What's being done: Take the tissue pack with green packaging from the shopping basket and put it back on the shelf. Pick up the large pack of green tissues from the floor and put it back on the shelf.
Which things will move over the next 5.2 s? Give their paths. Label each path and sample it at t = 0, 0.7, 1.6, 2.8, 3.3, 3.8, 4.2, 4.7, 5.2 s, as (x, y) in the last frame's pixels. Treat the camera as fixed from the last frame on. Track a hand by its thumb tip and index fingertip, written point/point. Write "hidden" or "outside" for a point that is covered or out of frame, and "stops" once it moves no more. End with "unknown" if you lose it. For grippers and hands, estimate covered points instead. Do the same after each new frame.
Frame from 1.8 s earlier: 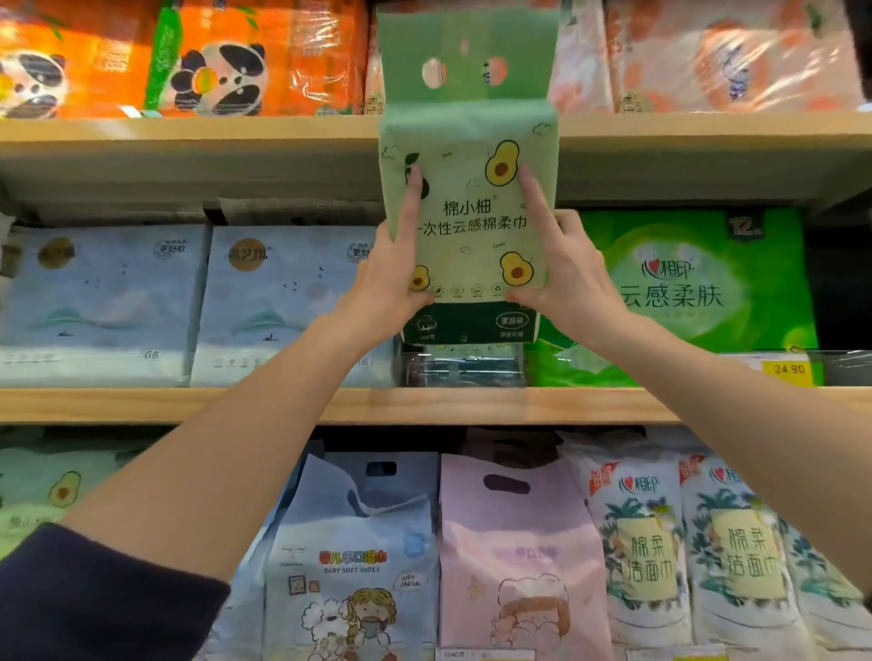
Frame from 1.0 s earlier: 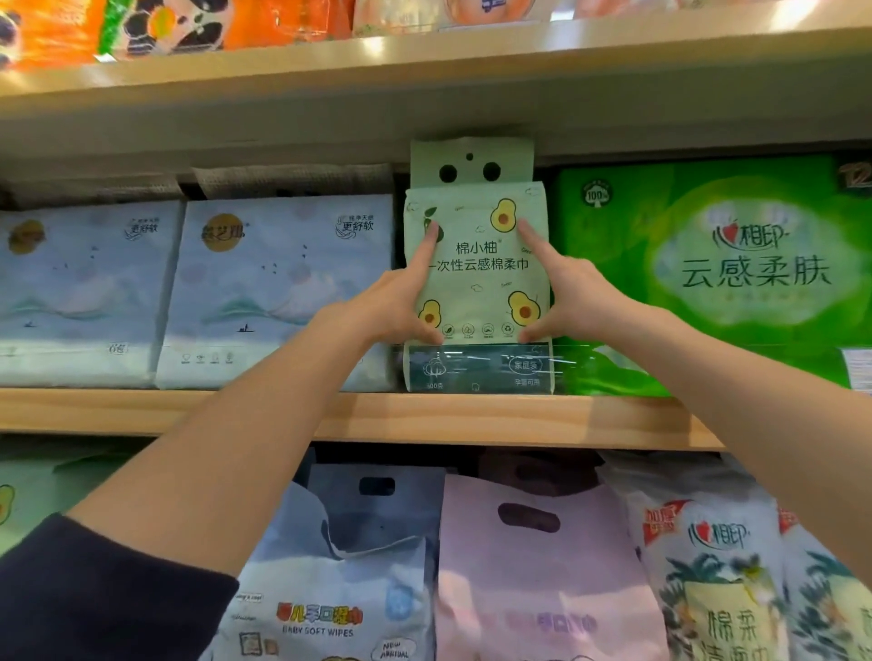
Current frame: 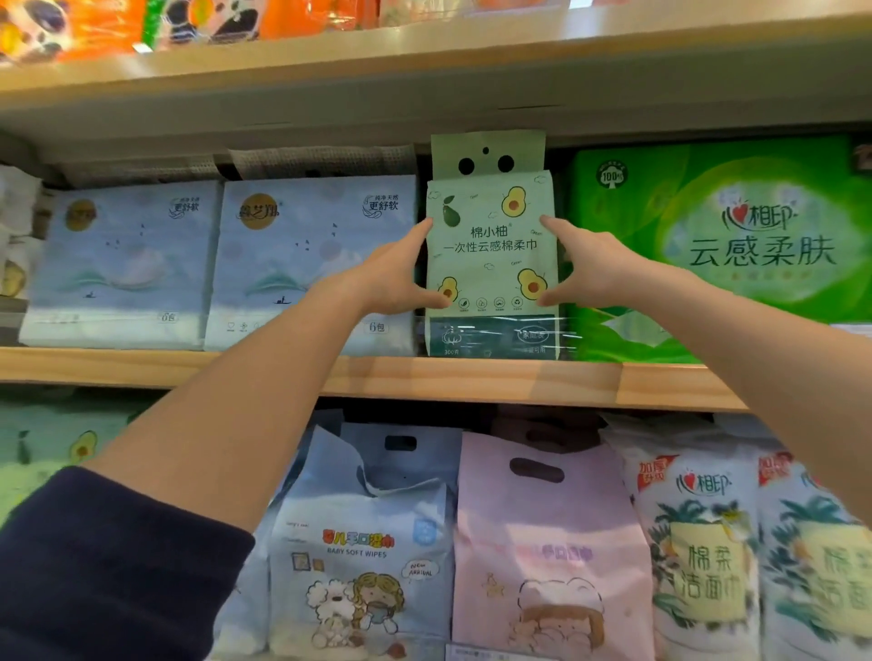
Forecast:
left hand: (453, 299)/(432, 213) (293, 435)/(300, 358) unknown
right hand: (534, 302)/(542, 210) (495, 444)/(511, 357) unknown

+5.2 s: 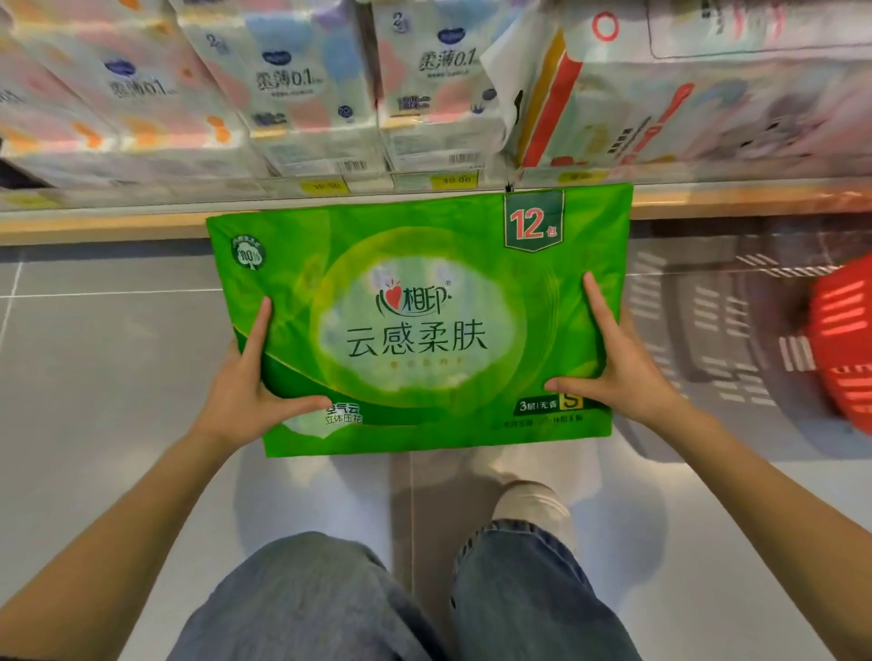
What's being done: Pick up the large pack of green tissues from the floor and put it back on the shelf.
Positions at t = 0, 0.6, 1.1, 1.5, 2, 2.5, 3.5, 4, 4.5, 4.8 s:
left hand: (329, 402)/(263, 290) (315, 414)/(243, 292) unknown

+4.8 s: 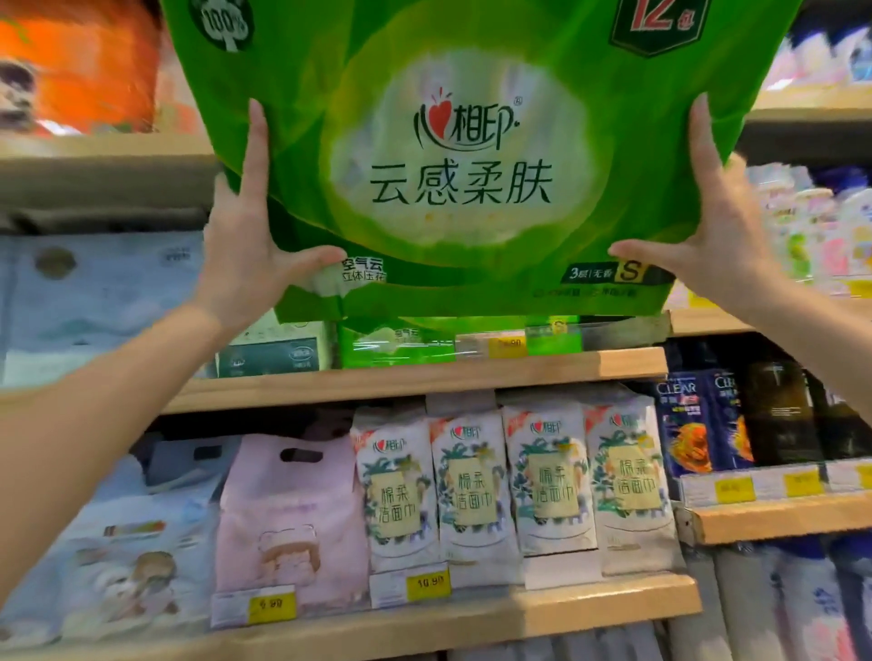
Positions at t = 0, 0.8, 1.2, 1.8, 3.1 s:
large bright green tissue pack: (470, 147) (454, 247) (459, 249) (461, 252) (460, 266)
left hand: (350, 247)/(250, 106) (380, 316)/(315, 227) (385, 311)/(326, 224) (433, 207)/(412, 136) (384, 243)/(376, 198)
right hand: (610, 248)/(700, 98) (550, 300)/(591, 205) (554, 282)/(595, 218) (507, 200)/(543, 132) (504, 252)/(521, 202)

